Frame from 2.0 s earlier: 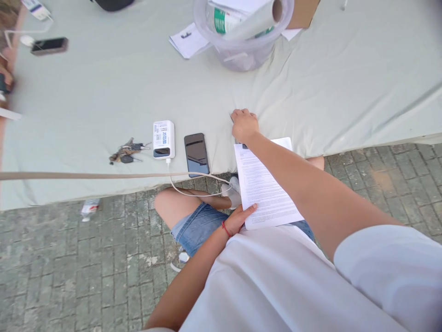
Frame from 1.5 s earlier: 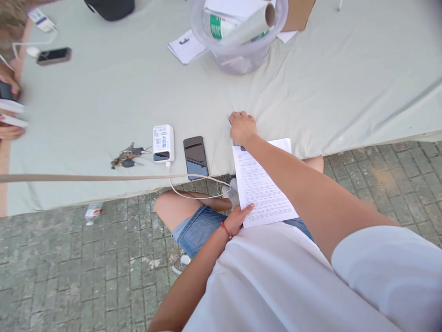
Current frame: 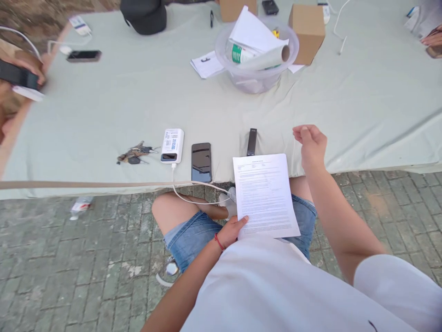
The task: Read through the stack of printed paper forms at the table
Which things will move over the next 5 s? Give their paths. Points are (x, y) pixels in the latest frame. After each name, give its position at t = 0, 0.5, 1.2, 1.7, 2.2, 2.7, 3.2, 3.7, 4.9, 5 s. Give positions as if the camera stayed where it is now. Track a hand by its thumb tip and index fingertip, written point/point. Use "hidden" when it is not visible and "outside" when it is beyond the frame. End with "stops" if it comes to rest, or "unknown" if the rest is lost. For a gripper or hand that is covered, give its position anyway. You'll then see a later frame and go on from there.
stack of printed paper forms: (264, 196) (275, 201) (279, 200) (273, 193) (277, 194) (288, 191) (276, 196) (281, 194) (271, 196) (273, 198)
left hand: (251, 217)/(257, 218) (256, 216)/(258, 213) (253, 218)/(257, 215) (248, 213)/(251, 211) (248, 214)/(251, 210) (247, 211)/(249, 209) (246, 211)/(251, 208) (247, 212)/(251, 209) stops
right hand: (303, 125)/(291, 132) (296, 201)/(294, 195) (298, 206)/(297, 201) (299, 202)/(297, 200) (309, 203)/(308, 200) (316, 202)/(316, 199) (297, 206)/(295, 202) (310, 203)/(308, 198) (296, 200)/(298, 193) (295, 200)/(294, 193)

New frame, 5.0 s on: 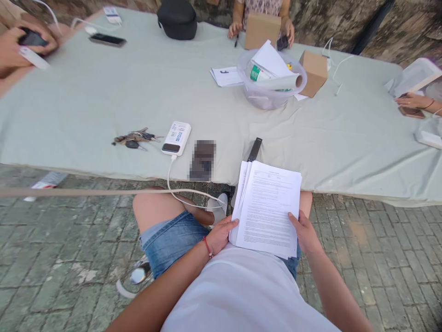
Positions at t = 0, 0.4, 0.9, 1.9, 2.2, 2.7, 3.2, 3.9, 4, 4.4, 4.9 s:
stack of printed paper forms: (267, 207) (275, 212) (276, 206) (271, 206) (267, 201) (271, 200) (271, 206) (265, 203) (263, 204) (262, 202) (263, 195)
left hand: (242, 221)/(245, 218) (244, 202)/(248, 207) (266, 210)/(265, 200) (252, 200)/(255, 192) (247, 190)/(252, 187) (257, 187)/(265, 186) (260, 193)/(269, 194) (247, 184)/(253, 187) (246, 184)/(250, 188) (243, 183)/(245, 187) (244, 190)/(248, 194)
right hand: (288, 212)/(287, 207) (292, 214)/(288, 210) (292, 210)/(288, 205) (289, 219)/(282, 213) (294, 211)/(286, 214) (324, 192)/(320, 179) (277, 178)/(267, 161) (280, 166)/(276, 171) (275, 166)/(273, 171) (269, 162)/(267, 168) (274, 157)/(271, 160)

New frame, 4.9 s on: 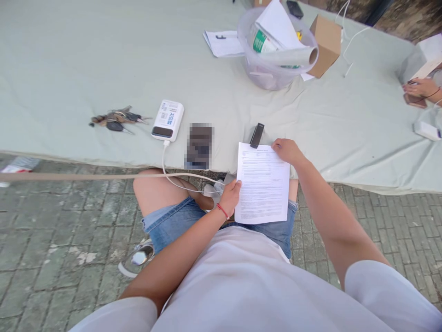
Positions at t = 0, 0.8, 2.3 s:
stack of printed paper forms: (262, 184) (260, 193) (252, 192)
left hand: (244, 180)/(247, 183) (246, 184)/(247, 191) (236, 205)/(243, 210)
right hand: (275, 145)/(272, 148) (239, 131)/(240, 124) unknown

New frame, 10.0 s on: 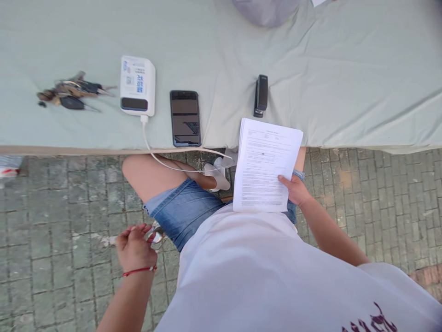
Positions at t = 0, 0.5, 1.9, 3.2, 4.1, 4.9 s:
left hand: (149, 219)/(141, 229) (140, 222)/(164, 225) (168, 193)/(203, 176) (226, 180)/(238, 180) (234, 187)/(238, 184) (235, 187)/(237, 183)
right hand: (278, 176)/(273, 173) (278, 176)/(273, 173) (278, 176)/(274, 172) (275, 175)/(272, 170) (290, 171)/(290, 165) (286, 172)/(286, 166)

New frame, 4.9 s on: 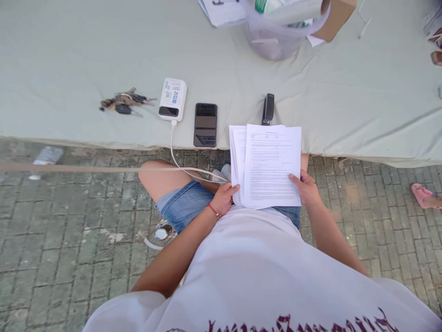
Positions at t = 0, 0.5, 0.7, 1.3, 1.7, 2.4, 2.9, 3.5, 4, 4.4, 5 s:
stack of printed paper forms: (267, 166) (271, 164) (275, 162) (277, 163) (274, 163) (272, 165) (280, 162) (273, 165) (276, 162) (266, 164) (262, 165)
left hand: (242, 186)/(243, 184) (240, 184)/(241, 181) (239, 184)/(240, 179) (241, 188)/(244, 184) (239, 187)/(241, 183) (240, 185)/(242, 181) (237, 180)/(243, 181) stops
right hand: (289, 175)/(289, 171) (293, 175)/(293, 170) (303, 173)/(303, 168) (304, 173)/(306, 169) (304, 174)/(303, 171) (286, 180)/(286, 175) (298, 179)/(298, 175) (292, 180)/(292, 176) (293, 179)/(292, 174) (289, 177)/(289, 170) (282, 177)/(279, 172)

